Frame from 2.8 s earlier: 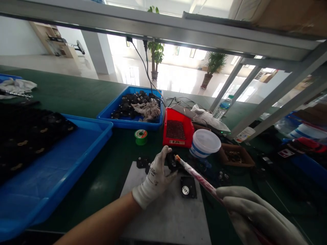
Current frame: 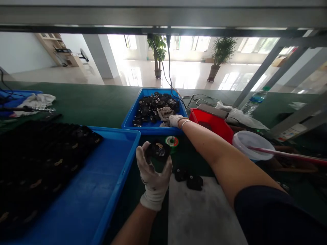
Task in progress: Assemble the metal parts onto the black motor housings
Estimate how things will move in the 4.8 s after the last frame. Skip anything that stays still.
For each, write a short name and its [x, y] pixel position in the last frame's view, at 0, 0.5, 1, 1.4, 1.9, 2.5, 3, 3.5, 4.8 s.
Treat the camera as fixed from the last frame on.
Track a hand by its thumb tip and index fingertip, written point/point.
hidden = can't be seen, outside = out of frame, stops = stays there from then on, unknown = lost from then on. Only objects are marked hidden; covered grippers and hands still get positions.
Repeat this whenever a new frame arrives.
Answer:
black motor housing: [157, 152] [161, 156] [164, 181] [165, 184] [196, 234] outside outside outside outside
black cover plate: [195, 182] [195, 182] [195, 182] [188, 186] outside outside outside hidden hidden
left hand: [169, 156]/[139, 148] [176, 162]/[143, 144] [170, 182]/[148, 167] [170, 185]/[147, 170] outside/[170, 193] outside/[209, 242] outside outside outside
right hand: [166, 124]/[167, 120] [198, 163]/[192, 153] [202, 184]/[192, 163] [194, 189]/[190, 161] [215, 214]/[201, 184] outside/[206, 216] outside/[215, 225] outside [298, 217]/[293, 204]

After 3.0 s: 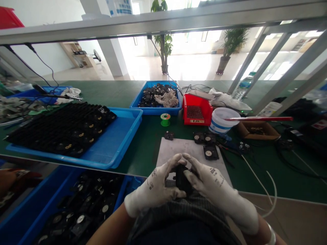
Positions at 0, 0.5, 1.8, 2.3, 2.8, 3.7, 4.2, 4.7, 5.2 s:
black motor housing: [184, 179] [192, 191] [192, 186] [186, 188] [189, 215] [191, 230] [190, 227] [192, 224] [190, 221]
blue connector with white cable: [232, 146] [232, 146] [232, 146] [313, 179] [244, 222] [213, 225] [213, 224] [206, 215] [205, 210]
left hand: [184, 194]/[182, 153] [185, 199]/[191, 176] [196, 190]/[184, 174] [189, 186]/[185, 182] [185, 209]/[192, 196] [194, 242]/[196, 210] [189, 239]/[191, 205] [191, 241]/[201, 211] [195, 229]/[197, 202]
right hand: [188, 171]/[183, 154] [198, 186]/[193, 187] [244, 158]/[246, 153] [310, 161]/[315, 151] [257, 240]/[251, 228] [205, 224]/[203, 226] [204, 224]/[203, 219] [196, 228]/[198, 206] [199, 223]/[198, 201]

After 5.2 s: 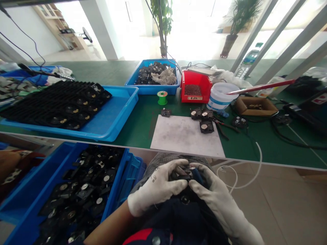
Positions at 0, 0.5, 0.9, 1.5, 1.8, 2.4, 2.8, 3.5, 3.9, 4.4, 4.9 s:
black motor housing: [182, 179] [182, 181] [182, 174] [188, 185] [186, 186] [183, 187] [183, 187] [182, 186] [181, 185] [182, 185] [181, 182]
blue connector with white cable: [198, 177] [198, 177] [195, 171] [199, 166] [204, 192] [206, 189] [205, 188] [204, 189] [204, 188] [204, 188] [212, 190]
left hand: [185, 183]/[190, 165] [185, 183]/[190, 172] [186, 177]/[190, 167] [189, 193]/[191, 167] [189, 193]/[188, 174] [192, 194]/[187, 173] [191, 192]/[185, 174] [190, 192]/[184, 173] [189, 190]/[184, 173] [190, 191]/[184, 173] [187, 186]/[183, 169]
right hand: [190, 180]/[191, 166] [189, 179]/[192, 165] [188, 171]/[190, 160] [198, 168]/[194, 163] [203, 181]/[198, 183] [197, 182]/[194, 185] [195, 181]/[193, 185] [194, 182]/[192, 185] [194, 182]/[192, 186] [194, 182]/[191, 184] [211, 168]/[202, 185]

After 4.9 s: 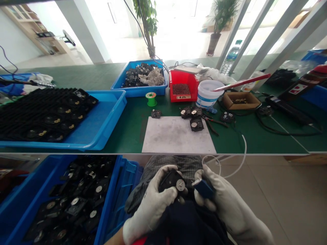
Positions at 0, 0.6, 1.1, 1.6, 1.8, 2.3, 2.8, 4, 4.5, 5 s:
black motor housing: [174, 184] [175, 189] [175, 189] [175, 190] stops
blue connector with white cable: [204, 189] [203, 189] [203, 189] [205, 190] [205, 190] [203, 191] [205, 194] [205, 197] [204, 196] [203, 195]
left hand: [180, 188]/[175, 171] [182, 194]/[179, 173] [182, 196]/[180, 174] [182, 195]/[180, 175] [181, 195]/[179, 174] [181, 195]/[178, 176] [180, 193]/[178, 176] [181, 196]/[178, 177] stops
right hand: [202, 166]/[195, 184] [192, 179]/[196, 189] [191, 177]/[194, 188] [191, 180]/[195, 189] [191, 179]/[194, 190] [190, 181]/[195, 193] [190, 183]/[197, 197] [191, 184]/[197, 197] [192, 183]/[196, 195] [191, 182]/[197, 195]

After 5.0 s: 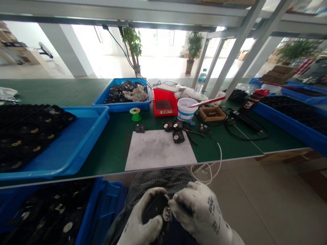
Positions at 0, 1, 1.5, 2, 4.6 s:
black motor housing: [158, 210] [152, 173] [153, 177] [156, 182] [139, 151]
blue connector with white cable: [182, 207] [192, 129] stops
left hand: [163, 215]/[163, 193] [151, 169]/[156, 163] [155, 168]/[163, 177] [156, 170]/[166, 169] [130, 159]/[134, 147]
right hand: [173, 195]/[179, 209] [145, 193]/[158, 173] [153, 175]/[164, 180] [155, 177]/[167, 182] [140, 161]/[144, 137]

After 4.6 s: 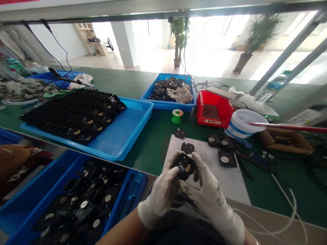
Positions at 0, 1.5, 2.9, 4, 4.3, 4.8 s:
black motor housing: [184, 167] [190, 178] [186, 181] [187, 177] [184, 177] [169, 155]
left hand: [177, 174]/[178, 159] [190, 182]/[187, 163] [186, 180]/[181, 165] [184, 202]/[184, 159] [186, 201]/[184, 159] [173, 162]/[168, 143]
right hand: [182, 177]/[193, 153] [190, 188]/[202, 163] [188, 192]/[197, 168] [189, 190]/[193, 163] [190, 191]/[189, 162] [201, 144]/[195, 139]

